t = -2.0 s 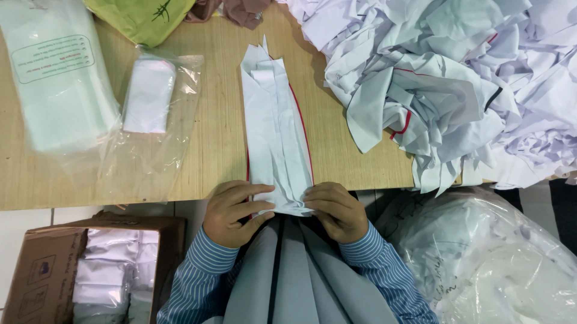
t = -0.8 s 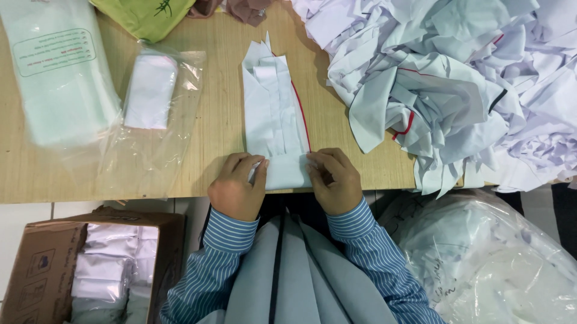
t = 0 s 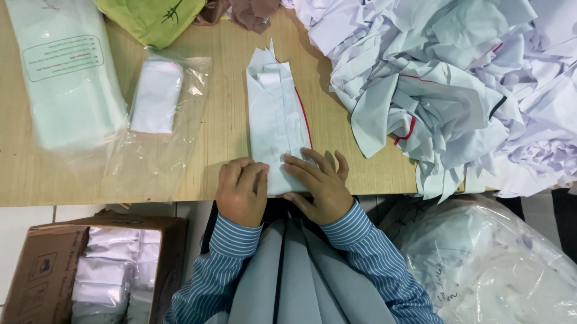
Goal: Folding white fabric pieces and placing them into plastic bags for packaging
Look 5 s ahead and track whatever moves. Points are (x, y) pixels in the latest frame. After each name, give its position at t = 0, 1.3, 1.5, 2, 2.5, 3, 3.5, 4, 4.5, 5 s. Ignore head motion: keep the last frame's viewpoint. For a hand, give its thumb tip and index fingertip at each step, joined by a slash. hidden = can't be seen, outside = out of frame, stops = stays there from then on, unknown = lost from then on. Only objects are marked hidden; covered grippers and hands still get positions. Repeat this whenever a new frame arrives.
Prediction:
left hand: (261, 165)/(263, 166) (275, 196)/(273, 187) (275, 193)/(271, 181) (268, 171)/(254, 152) (289, 201)/(284, 169) (289, 200)/(284, 164) (270, 183)/(258, 159) (263, 165)/(254, 152) (271, 180)/(266, 166) (270, 180)/(269, 168)
right hand: (283, 195)/(284, 166) (310, 196)/(308, 188) (312, 192)/(309, 185) (313, 164)/(312, 161) (312, 184)/(307, 177) (315, 199)/(291, 167) (318, 188)/(305, 167) (311, 162)/(313, 160) (312, 183)/(307, 167) (308, 187)/(286, 159)

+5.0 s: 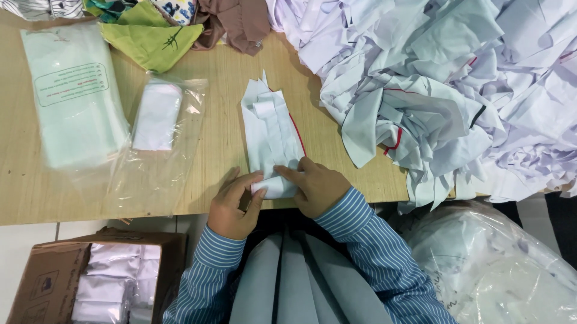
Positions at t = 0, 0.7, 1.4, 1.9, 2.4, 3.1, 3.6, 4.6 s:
left hand: (263, 189)/(261, 176) (265, 164)/(266, 160) (279, 164)/(275, 165) (271, 160)/(266, 178) (275, 179)/(281, 163) (269, 196)/(265, 184) (263, 174)/(253, 163) (274, 178)/(259, 170)
right hand: (301, 195)/(279, 169) (305, 194)/(291, 175) (302, 199)/(295, 185) (304, 207)/(296, 201) (302, 211)/(296, 205) (299, 190)/(293, 184) (304, 167)/(304, 159) (300, 159)/(298, 157)

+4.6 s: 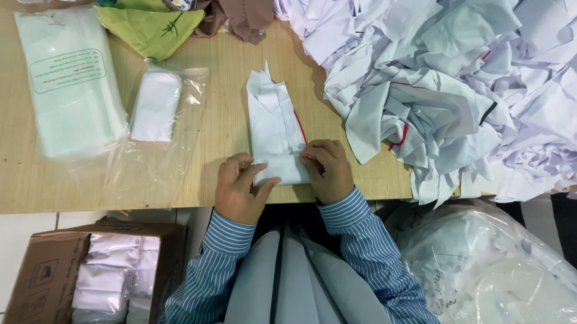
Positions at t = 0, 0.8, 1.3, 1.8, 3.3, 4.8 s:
white fabric piece with red trim: (277, 131) (281, 145) (282, 156) (281, 153) (283, 160) (276, 139)
left hand: (277, 174)/(262, 166) (273, 189)/(273, 180) (269, 189)/(260, 169) (268, 176)/(265, 173) (264, 176)/(254, 168) (277, 185)/(269, 164)
right hand: (304, 155)/(303, 153) (308, 187)/(303, 177) (310, 181)/(313, 172) (306, 170)/(312, 161) (300, 170)/(304, 156) (286, 135)/(281, 120)

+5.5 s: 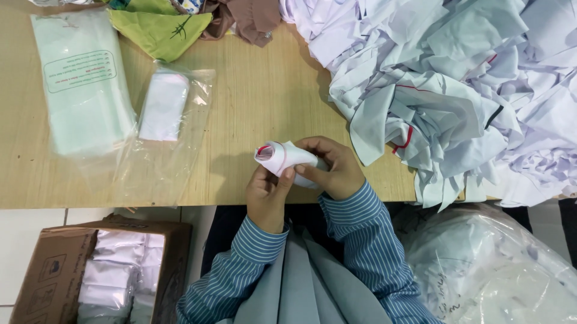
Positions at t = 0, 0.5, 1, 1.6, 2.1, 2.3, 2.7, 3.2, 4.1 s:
white fabric piece with red trim: (288, 161) (301, 177) (292, 203) (228, 199) (277, 141) (249, 160) (200, 200) (206, 217) (259, 186)
left hand: (293, 167)/(284, 152) (303, 184)/(297, 169) (290, 187)/(285, 178) (133, 217)/(121, 200) (156, 201)/(155, 201) (207, 214)/(202, 196) (201, 216)/(187, 199) (205, 230)/(190, 217) (176, 195)/(178, 193)
right hand: (295, 168)/(297, 145) (305, 182)/(303, 163) (289, 207)/(285, 184) (231, 198)/(235, 192) (282, 146)/(289, 142) (258, 169)/(261, 166) (203, 212)/(215, 199) (214, 226)/(225, 212) (260, 183)/(272, 178)

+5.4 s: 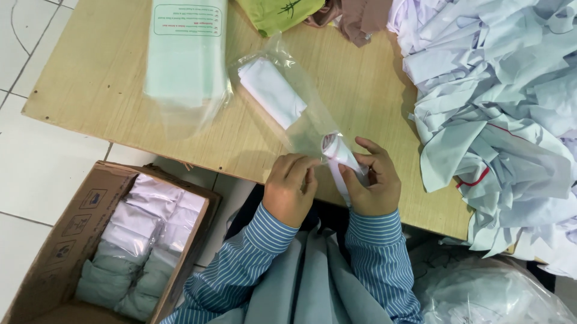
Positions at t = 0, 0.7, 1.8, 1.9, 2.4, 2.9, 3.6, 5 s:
white fabric piece with red trim: (343, 164) (348, 150) (335, 151) (334, 152) (326, 152) (329, 152) (326, 157) (319, 148)
clear plastic bag holding folded white fabric: (285, 106) (304, 123) (309, 143) (309, 144) (305, 145) (301, 143) (305, 152) (303, 153)
left hand: (309, 165)/(315, 160) (315, 115)/(319, 110) (299, 126)/(283, 76) (302, 124)/(282, 76) (297, 118)/(277, 91) (282, 113)/(259, 116) (279, 126)/(272, 86) (270, 122)/(246, 98)
right hand: (341, 161)/(353, 159) (348, 147)/(367, 136) (339, 141)/(345, 132) (340, 140)/(342, 136) (333, 137)/(347, 137) (330, 139)/(338, 135) (332, 149)/(332, 138) (325, 168)/(328, 153)

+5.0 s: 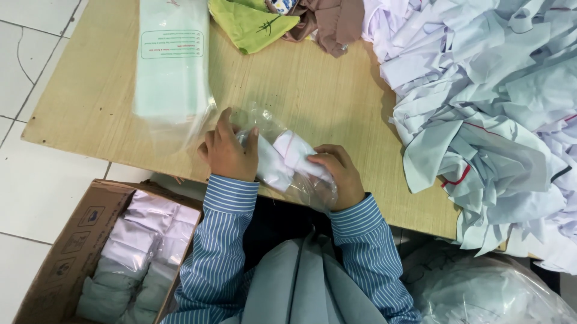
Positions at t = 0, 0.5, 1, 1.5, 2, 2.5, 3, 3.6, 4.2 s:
white fabric piece with red trim: (300, 154) (293, 153) (286, 151) (277, 138) (280, 137) (272, 123) (278, 126) (281, 126) (266, 119)
clear plastic bag holding folded white fabric: (287, 160) (286, 161) (282, 163) (277, 158) (273, 154) (265, 147) (280, 163) (290, 160) (297, 151)
left hand: (254, 132)/(229, 111) (257, 129)/(238, 105) (264, 127)/(248, 111) (276, 135)/(241, 101) (292, 159)/(271, 120) (283, 155)/(282, 132) (293, 163)/(292, 133) (316, 168)/(298, 127) (319, 145)/(296, 121)
right hand: (307, 173)/(309, 158) (303, 172)/(307, 157) (302, 173)/(304, 164) (289, 167)/(302, 161) (284, 159)/(291, 150) (283, 150)/(296, 149) (308, 177)/(305, 159) (353, 184)/(345, 176) (314, 200)/(311, 182)

